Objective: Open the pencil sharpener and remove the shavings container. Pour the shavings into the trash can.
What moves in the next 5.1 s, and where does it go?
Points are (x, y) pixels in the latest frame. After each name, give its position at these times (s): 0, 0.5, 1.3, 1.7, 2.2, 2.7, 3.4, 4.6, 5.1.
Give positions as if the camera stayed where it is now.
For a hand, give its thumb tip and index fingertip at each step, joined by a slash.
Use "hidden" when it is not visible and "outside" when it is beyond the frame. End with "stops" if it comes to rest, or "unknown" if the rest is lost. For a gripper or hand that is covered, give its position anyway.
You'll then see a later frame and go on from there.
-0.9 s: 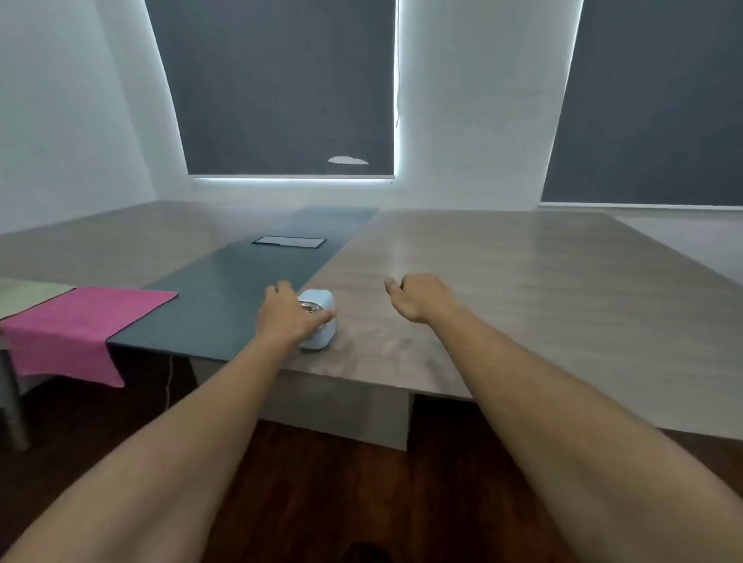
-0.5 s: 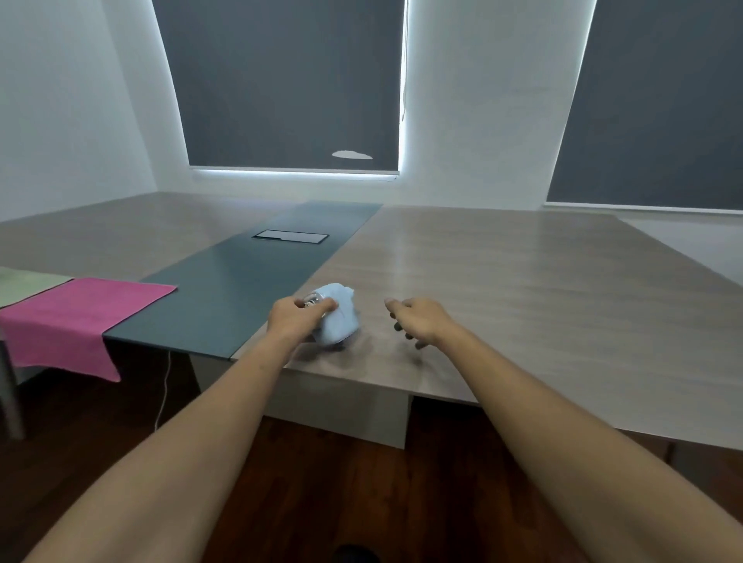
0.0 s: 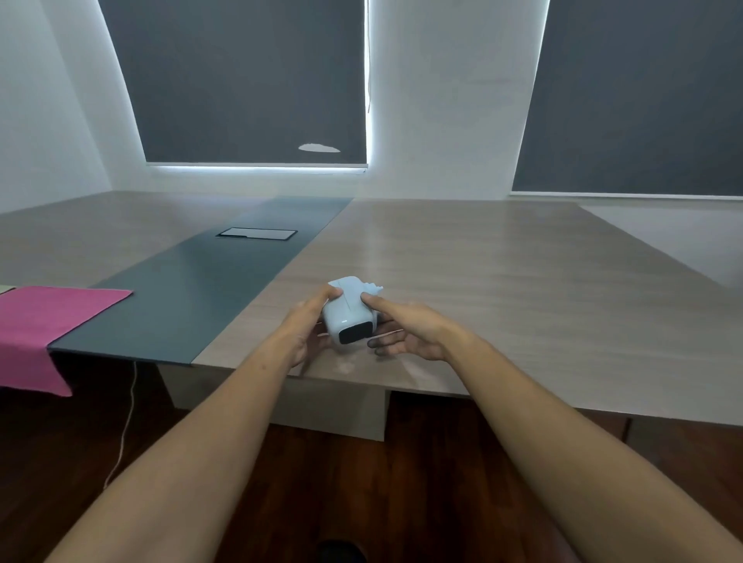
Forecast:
light blue pencil sharpener: (349, 310) (345, 303) (312, 312) stops
translucent blue shavings container: hidden (384, 308) (405, 306) (449, 306) (740, 362) outside outside outside outside
left hand: (341, 294)/(345, 300) (339, 290)/(342, 294) (334, 311)/(296, 297) (354, 279)/(314, 265) (636, 301)/(590, 299) outside outside outside outside
right hand: (361, 300)/(364, 324) (393, 297)/(390, 309) (419, 301)/(413, 298) (466, 306)/(458, 295) outside outside outside outside outside

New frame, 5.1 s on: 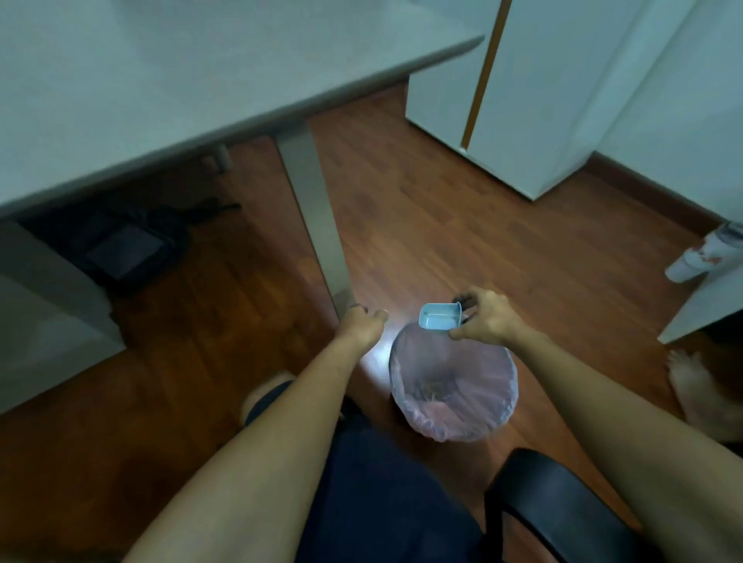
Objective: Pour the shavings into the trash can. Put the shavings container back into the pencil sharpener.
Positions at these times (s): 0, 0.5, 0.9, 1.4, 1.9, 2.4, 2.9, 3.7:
translucent blue shavings container: (440, 316) (345, 214) outside outside outside outside outside hidden
left hand: (386, 309)/(371, 315) (242, 219)/(237, 231) outside unknown
right hand: (452, 337)/(456, 308) (373, 237)/(373, 206) (11, 88)/(38, 47) outside outside outside outside outside

